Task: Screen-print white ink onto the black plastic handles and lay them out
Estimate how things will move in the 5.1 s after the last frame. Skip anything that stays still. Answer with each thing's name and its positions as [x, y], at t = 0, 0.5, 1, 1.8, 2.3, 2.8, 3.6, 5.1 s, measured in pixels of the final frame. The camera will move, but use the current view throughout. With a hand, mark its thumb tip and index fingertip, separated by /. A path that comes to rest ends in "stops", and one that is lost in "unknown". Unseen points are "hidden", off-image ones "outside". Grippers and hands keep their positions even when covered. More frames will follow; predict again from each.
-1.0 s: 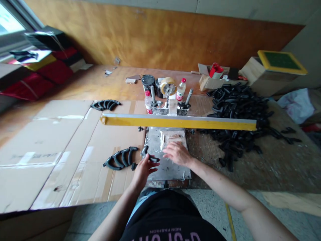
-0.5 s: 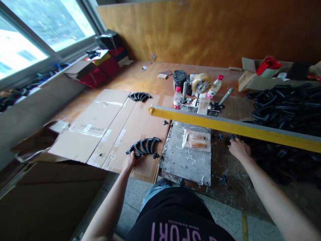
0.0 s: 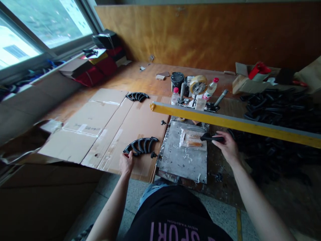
screen-printing frame with yellow edge: [221, 121] [221, 121] [221, 121] [221, 121] [221, 121] [221, 121] [191, 153] [218, 122]
nested bunch of black plastic handles: [143, 145] [143, 144] [143, 142] [129, 115] [132, 103] stops
black plastic handle: [128, 151] [128, 150] [129, 146] [116, 116] [122, 103] [124, 105] stops
black plastic handle: [211, 139] [191, 138] [192, 139] [192, 139] [192, 139] hidden hidden [192, 139]
left hand: [132, 152]/[129, 153] [147, 146]/[144, 146] [147, 144]/[144, 144] [136, 121]/[132, 118] [138, 109]/[134, 104] [139, 121]/[138, 121] [169, 142]/[167, 136] [165, 109]/[171, 111]
right hand: [214, 141]/[215, 135] [195, 141]/[192, 139] [151, 147]/[151, 147] [138, 147]/[137, 138] [137, 151]/[137, 141] [150, 147]/[148, 144] [196, 122]/[195, 115] [206, 134]/[206, 130]

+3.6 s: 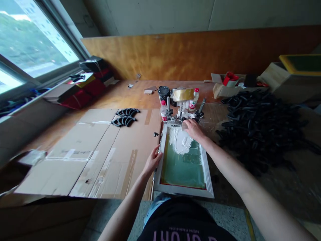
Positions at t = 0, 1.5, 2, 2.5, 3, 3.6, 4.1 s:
screen-printing frame with yellow edge: [184, 159] [199, 128] [190, 129] [190, 129] [187, 152] [183, 158] [183, 159]
small ink squeegee: [185, 125] hidden hidden hidden hidden [183, 132] [184, 144]
black plastic handle: hidden [185, 146] [149, 152] [143, 159] stops
black plastic handle: hidden hidden [210, 140] [195, 145] hidden hidden hidden
left hand: [163, 152]/[160, 147] [153, 123]/[159, 123] [158, 152]/[158, 158] unknown
right hand: [185, 129]/[183, 123] [196, 139]/[196, 135] [207, 148]/[203, 147] [198, 148]/[195, 145] [193, 147]/[193, 144] [185, 133]/[183, 133] [188, 146]/[185, 149]

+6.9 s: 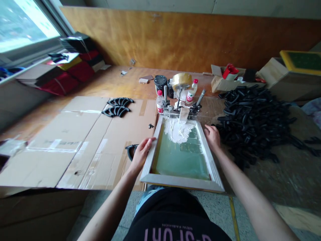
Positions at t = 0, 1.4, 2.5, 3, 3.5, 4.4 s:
screen-printing frame with yellow edge: [181, 151] [177, 150] [185, 120] [185, 120] [185, 120] [181, 151]
small ink squeegee: [184, 114] [178, 141] hidden hidden hidden [183, 114]
black plastic handle: hidden hidden [180, 138] [154, 145] [127, 152] [125, 153]
black plastic handle: hidden hidden hidden [234, 162] [212, 143] hidden
left hand: [152, 140]/[155, 139] [157, 148]/[155, 142] [153, 124]/[156, 122] unknown

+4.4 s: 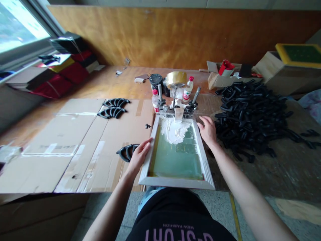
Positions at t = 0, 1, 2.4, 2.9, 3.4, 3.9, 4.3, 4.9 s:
screen-printing frame with yellow edge: [177, 150] [175, 150] [193, 118] [193, 118] [178, 149] [174, 150] stops
small ink squeegee: [179, 112] [175, 136] hidden hidden [179, 112] [182, 123] [173, 125] [174, 138]
black plastic handle: hidden hidden [212, 153] [176, 138] hidden hidden hidden hidden
right hand: [199, 124]/[198, 117] [176, 137]/[174, 136] [218, 151]/[211, 149] [180, 140]/[176, 136] [200, 124]/[198, 120] [183, 125]/[182, 125] [176, 127]/[173, 128] [178, 138]/[175, 140]

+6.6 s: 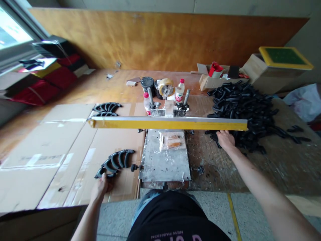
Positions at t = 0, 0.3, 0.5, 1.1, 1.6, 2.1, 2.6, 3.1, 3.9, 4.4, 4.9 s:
screen-printing frame with yellow edge: [170, 123] [170, 123] [176, 122] [168, 152] [167, 152] [168, 154] [181, 120] [202, 125] stops
small ink squeegee: hidden hidden hidden [169, 119] [171, 143] [165, 128] hidden hidden hidden hidden hidden
black plastic handle: [127, 157] [127, 157] [127, 157] [127, 157] [127, 157] [127, 157] [127, 157] [127, 157] [125, 152] [124, 153] [118, 154]
black plastic handle: [120, 159] [120, 159] [120, 159] [120, 159] [120, 159] [120, 159] [120, 159] [120, 159] [117, 158] [117, 158] [111, 155]
black plastic handle: [114, 161] [114, 161] [114, 161] [114, 161] [114, 161] [114, 161] [114, 161] [114, 161] [114, 161] [114, 161] [106, 157]
black plastic handle: [108, 166] [108, 166] [108, 166] [108, 166] [108, 166] [108, 166] [108, 166] [108, 166] [105, 175] [105, 172] [95, 160]
black plastic handle: hidden [99, 175] [99, 175] [99, 175] [99, 175] [99, 175] [99, 175] [99, 175] [97, 184] [97, 181] [86, 167]
black plastic handle: [219, 139] [178, 139] [168, 141] hidden hidden hidden [171, 140] [138, 164] [132, 149] [132, 149] [131, 153]
right hand: [219, 137]/[215, 137] [182, 140]/[179, 137] [172, 143]/[168, 142] [174, 124]/[174, 114] [174, 142]/[171, 145] [168, 133]/[165, 127] [179, 141]/[178, 135] [140, 165]/[138, 164] [118, 164]/[122, 160] [118, 165]/[120, 161] [112, 165]/[114, 159]

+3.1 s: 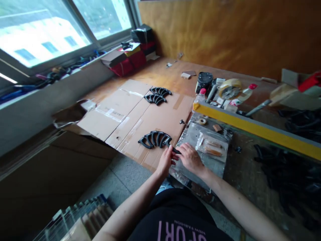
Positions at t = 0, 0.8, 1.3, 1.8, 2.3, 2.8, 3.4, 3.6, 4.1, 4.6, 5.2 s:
black plastic handle: [166, 141] [163, 134] [162, 134] [158, 133] [157, 131] [155, 109] stops
black plastic handle: [160, 139] [156, 135] [155, 135] [153, 131] [153, 130] [152, 108] stops
black plastic handle: [154, 139] [154, 139] [154, 139] [149, 131] [149, 129] [148, 107] stops
black plastic handle: [149, 140] [144, 144] [144, 142] [142, 130] [143, 128] [143, 106] stops
black plastic handle: [143, 143] [138, 147] [139, 145] [136, 131] [137, 129] [139, 108] stops
black plastic handle: [176, 151] [170, 134] [170, 135] [167, 137] stops
left hand: [171, 146]/[175, 153] [141, 147]/[144, 154] [142, 144]/[144, 151] [149, 138]/[146, 134] [153, 136]/[150, 131] [152, 112]/[149, 108] [151, 118]/[146, 112] stops
right hand: [178, 153]/[176, 151] [156, 141]/[159, 139] [155, 141]/[157, 139] [152, 139]/[154, 135] [152, 139]/[153, 135] [152, 143]/[152, 138] stops

